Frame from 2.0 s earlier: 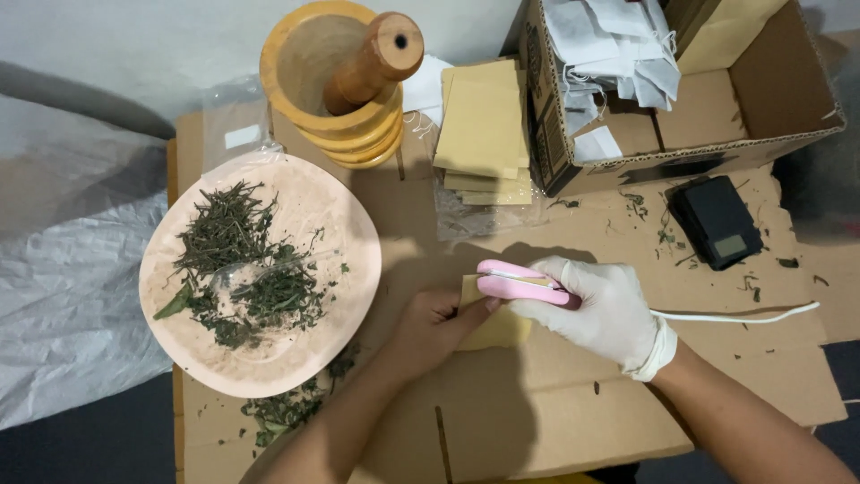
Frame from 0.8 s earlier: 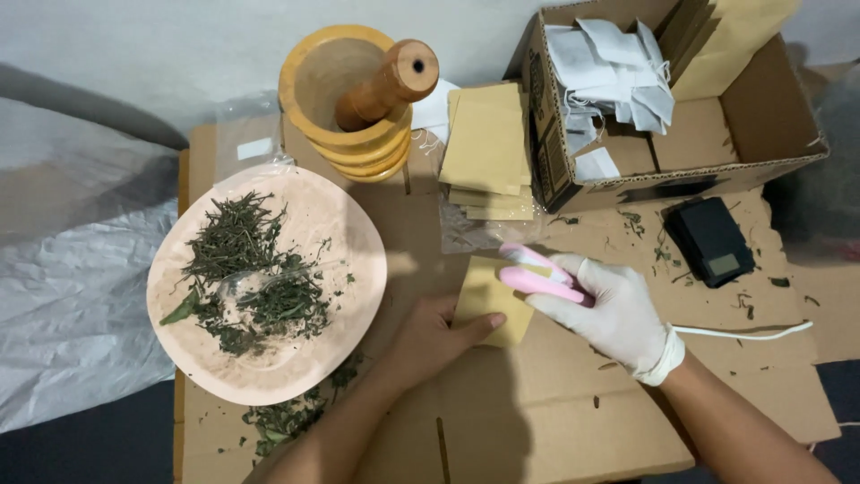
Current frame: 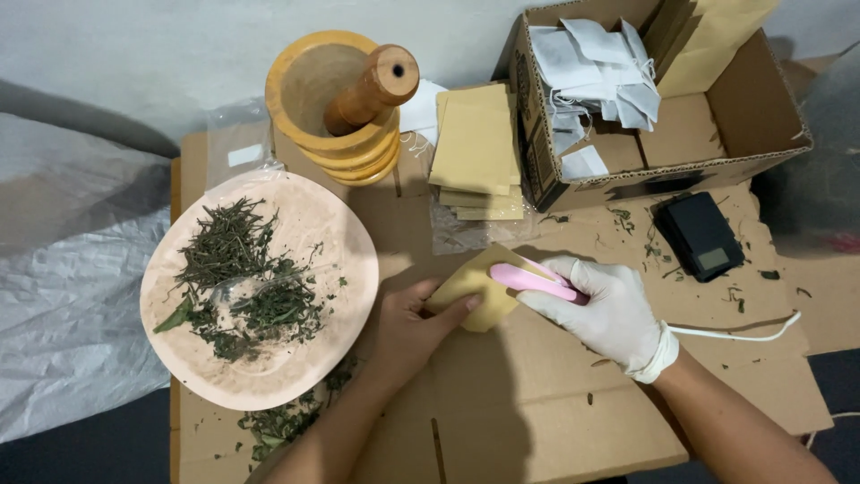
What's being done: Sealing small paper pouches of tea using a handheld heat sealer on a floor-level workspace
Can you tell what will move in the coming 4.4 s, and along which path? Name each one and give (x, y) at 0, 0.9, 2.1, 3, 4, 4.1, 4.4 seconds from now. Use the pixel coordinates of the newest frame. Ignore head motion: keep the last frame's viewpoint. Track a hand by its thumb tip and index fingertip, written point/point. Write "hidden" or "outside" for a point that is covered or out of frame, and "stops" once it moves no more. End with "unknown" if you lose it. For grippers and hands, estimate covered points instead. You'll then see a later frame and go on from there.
pink handheld heat sealer: (533, 280) (536, 277) (524, 286) (515, 301) (512, 294) (522, 283) (519, 289)
kraft paper pouch: (477, 288) (473, 271) (460, 285) (449, 283) (448, 269) (453, 274) (449, 278)
left hand: (475, 306)/(469, 298) (447, 293)/(430, 261) (423, 283)/(423, 262) (483, 310)/(474, 318) (479, 322)/(475, 323) (476, 339)/(473, 316) (479, 334)/(480, 309)
right hand: (523, 300)/(534, 277) (528, 295)/(536, 274) (519, 308)/(523, 293) (511, 320)/(515, 305) (511, 305)/(511, 313) (529, 293)/(522, 309) (519, 309)/(515, 305)

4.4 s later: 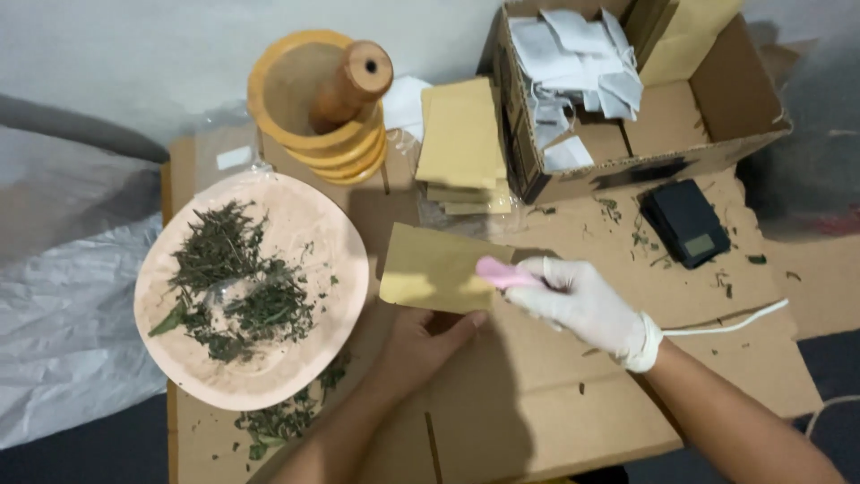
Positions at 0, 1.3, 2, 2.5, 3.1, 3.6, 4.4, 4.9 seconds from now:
pink handheld heat sealer: (511, 277) (525, 259) (522, 268) (517, 274) (510, 282) (506, 285) (497, 291) (495, 292)
kraft paper pouch: (442, 269) (453, 279) (457, 281) (464, 289) (458, 299) (471, 313) (469, 330) (469, 333)
left hand: (474, 324)/(474, 299) (463, 319)/(467, 307) (446, 302)/(445, 289) (460, 312)/(459, 298) (455, 299)/(438, 327) (463, 305)/(452, 327) (458, 307)/(458, 293) (459, 313)/(462, 302)
right hand: (512, 297)/(507, 293) (530, 277)/(523, 281) (525, 297)/(516, 273) (518, 300)/(509, 271) (497, 302)/(514, 282) (499, 309)/(509, 286) (499, 311)/(500, 285) (495, 311)/(501, 289)

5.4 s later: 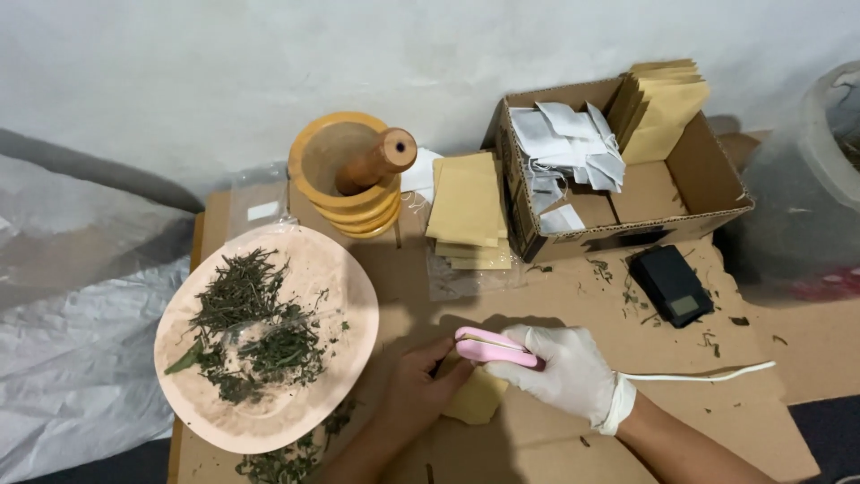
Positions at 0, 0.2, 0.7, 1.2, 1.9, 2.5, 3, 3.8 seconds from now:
pink handheld heat sealer: (496, 348) (496, 348) (494, 350) (495, 346) (496, 349) (502, 342) (504, 344) (514, 343)
kraft paper pouch: (474, 386) (474, 390) (474, 389) (477, 385) (476, 388) (476, 371) (477, 366) (469, 356)
left hand: (468, 371)/(472, 350) (466, 371)/(473, 357) (470, 369)/(474, 360) (471, 361)/(460, 379) (467, 358)/(475, 360) (468, 351)/(469, 364) (464, 346)/(464, 355) (461, 350)/(457, 364)
right hand: (496, 366)/(505, 340) (497, 368)/(503, 341) (494, 364)/(503, 351) (487, 364)/(505, 335) (473, 369)/(494, 343) (478, 361)/(495, 337) (486, 360)/(506, 334) (505, 357)/(522, 334)

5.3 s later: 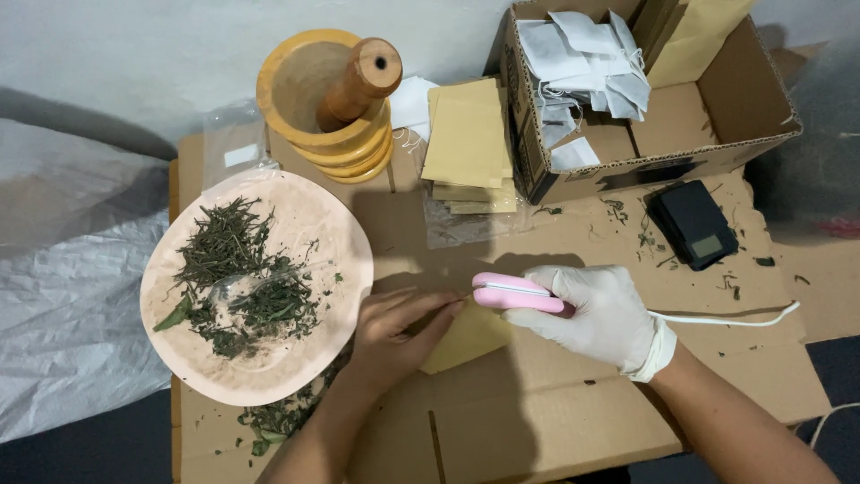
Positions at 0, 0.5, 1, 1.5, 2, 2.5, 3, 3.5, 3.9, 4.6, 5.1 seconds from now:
pink handheld heat sealer: (517, 292) (521, 286) (525, 275) (517, 286) (506, 298) (505, 307) (519, 284) (512, 285) (512, 293) (509, 299) (506, 301)
kraft paper pouch: (468, 333) (481, 326) (469, 302) (479, 322) (475, 332) (453, 329) (460, 300) (480, 314) (474, 319) (483, 330) (479, 338)
left hand: (454, 305)/(458, 296) (458, 308)/(461, 303) (446, 293)/(453, 301) (463, 303)/(466, 317) (467, 306)/(471, 300) (441, 306)/(443, 328) (426, 289)/(439, 297) (458, 301)/(465, 310) (456, 302)/(468, 304) (466, 307)/(480, 299) (466, 314)/(475, 310)
right hand: (509, 315)/(524, 288) (518, 304)/(525, 291) (521, 309)/(527, 267) (513, 307)/(522, 298) (496, 309)/(511, 299) (496, 321)/(509, 311) (518, 318)/(520, 272) (504, 311)/(516, 276) (508, 315)/(518, 282) (483, 317)/(503, 289) (500, 317)/(518, 295)

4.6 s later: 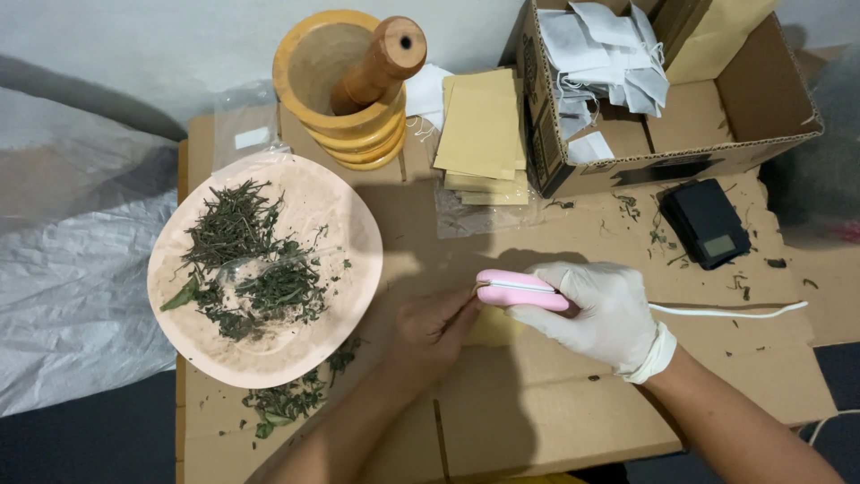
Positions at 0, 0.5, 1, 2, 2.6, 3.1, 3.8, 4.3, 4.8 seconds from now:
pink handheld heat sealer: (520, 290) (516, 293) (519, 296) (559, 265) (521, 280) (540, 285) (552, 262) (536, 270) (542, 272)
kraft paper pouch: (492, 321) (487, 330) (470, 323) (391, 277) (470, 304) (463, 293) (465, 247) (456, 236) (452, 251)
left hand: (475, 298)/(489, 290) (475, 305)/(484, 301) (457, 290)/(455, 326) (353, 249)/(356, 252) (443, 287)/(443, 282) (430, 287)/(440, 274) (499, 339)/(489, 347) (488, 292)/(482, 297) (488, 309)/(495, 320)
right hand: (493, 308)/(514, 281) (509, 309)/(528, 287) (511, 311)/(527, 292) (547, 282)/(561, 262) (521, 302)/(519, 285) (536, 316)/(538, 266) (547, 281)/(545, 254) (525, 284)/(530, 285) (548, 274)/(538, 299)

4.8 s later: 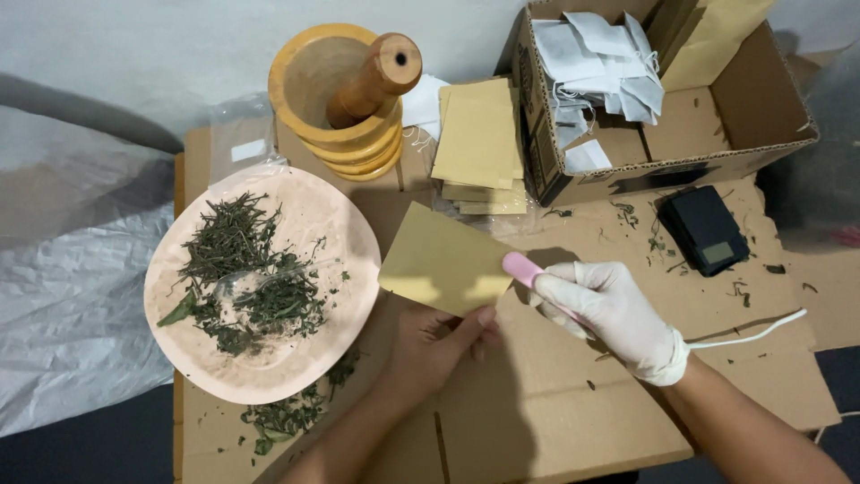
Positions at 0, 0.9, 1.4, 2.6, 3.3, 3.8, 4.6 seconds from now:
pink handheld heat sealer: (537, 281) (514, 299) (555, 276) (534, 267) (511, 293) (532, 271) (539, 258)
left hand: (485, 319)/(492, 330) (476, 315)/(489, 317) (484, 321)/(495, 327) (480, 315)/(494, 321) (476, 313)/(490, 311) (479, 314)/(492, 315) (478, 316)/(491, 318)
right hand: (544, 283)/(534, 308) (515, 316)/(505, 303) (560, 270)/(546, 299) (542, 279)/(528, 289) (511, 307)/(502, 298) (533, 287)/(520, 281) (547, 268)/(532, 286)

